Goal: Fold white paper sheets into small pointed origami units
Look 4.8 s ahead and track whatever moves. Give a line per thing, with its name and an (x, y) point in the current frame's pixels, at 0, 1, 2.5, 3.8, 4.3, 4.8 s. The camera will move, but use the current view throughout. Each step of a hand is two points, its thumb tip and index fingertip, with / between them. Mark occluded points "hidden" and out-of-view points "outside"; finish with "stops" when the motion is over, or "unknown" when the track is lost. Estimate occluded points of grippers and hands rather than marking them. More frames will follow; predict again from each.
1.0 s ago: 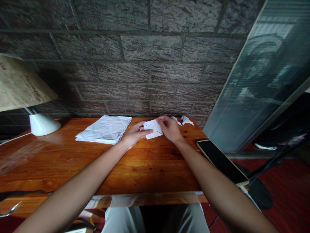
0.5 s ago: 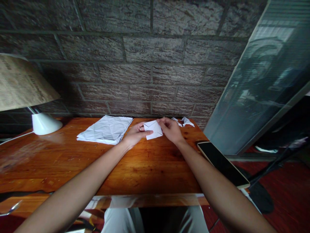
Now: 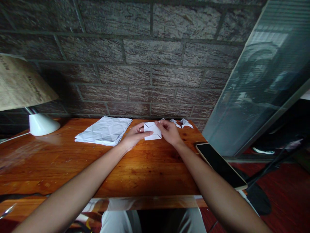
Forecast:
small folded white paper: (153, 131) (153, 131) (148, 125) (147, 132) (147, 133) (147, 136)
left hand: (153, 133)/(153, 125) (153, 132)/(153, 125) (149, 129)/(147, 121) (150, 127)/(147, 123) stops
right hand: (155, 122)/(156, 128) (155, 122)/(156, 128) (151, 128)/(152, 130) (149, 133)/(150, 134) (149, 131)/(149, 134) (148, 133)/(150, 136)

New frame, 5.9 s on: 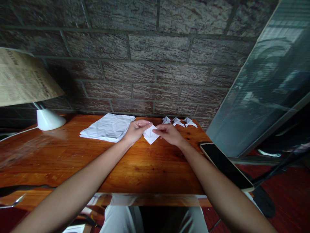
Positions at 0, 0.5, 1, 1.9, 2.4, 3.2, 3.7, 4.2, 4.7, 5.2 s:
left hand: (154, 124)/(151, 124) (154, 124)/(151, 124) (154, 123)/(151, 124) (154, 123)/(150, 120) (155, 125)/(151, 120) (154, 125)/(151, 120) (154, 123)/(151, 123) (155, 125)/(150, 124) (156, 129)/(154, 127) (155, 130)/(152, 127)

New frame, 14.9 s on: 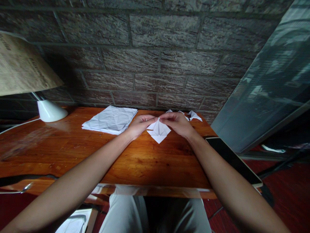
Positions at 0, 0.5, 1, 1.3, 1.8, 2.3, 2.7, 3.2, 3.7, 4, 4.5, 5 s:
right hand: (159, 121)/(158, 119) (159, 121)/(158, 118) (159, 121)/(158, 115) (159, 121)/(159, 114) stops

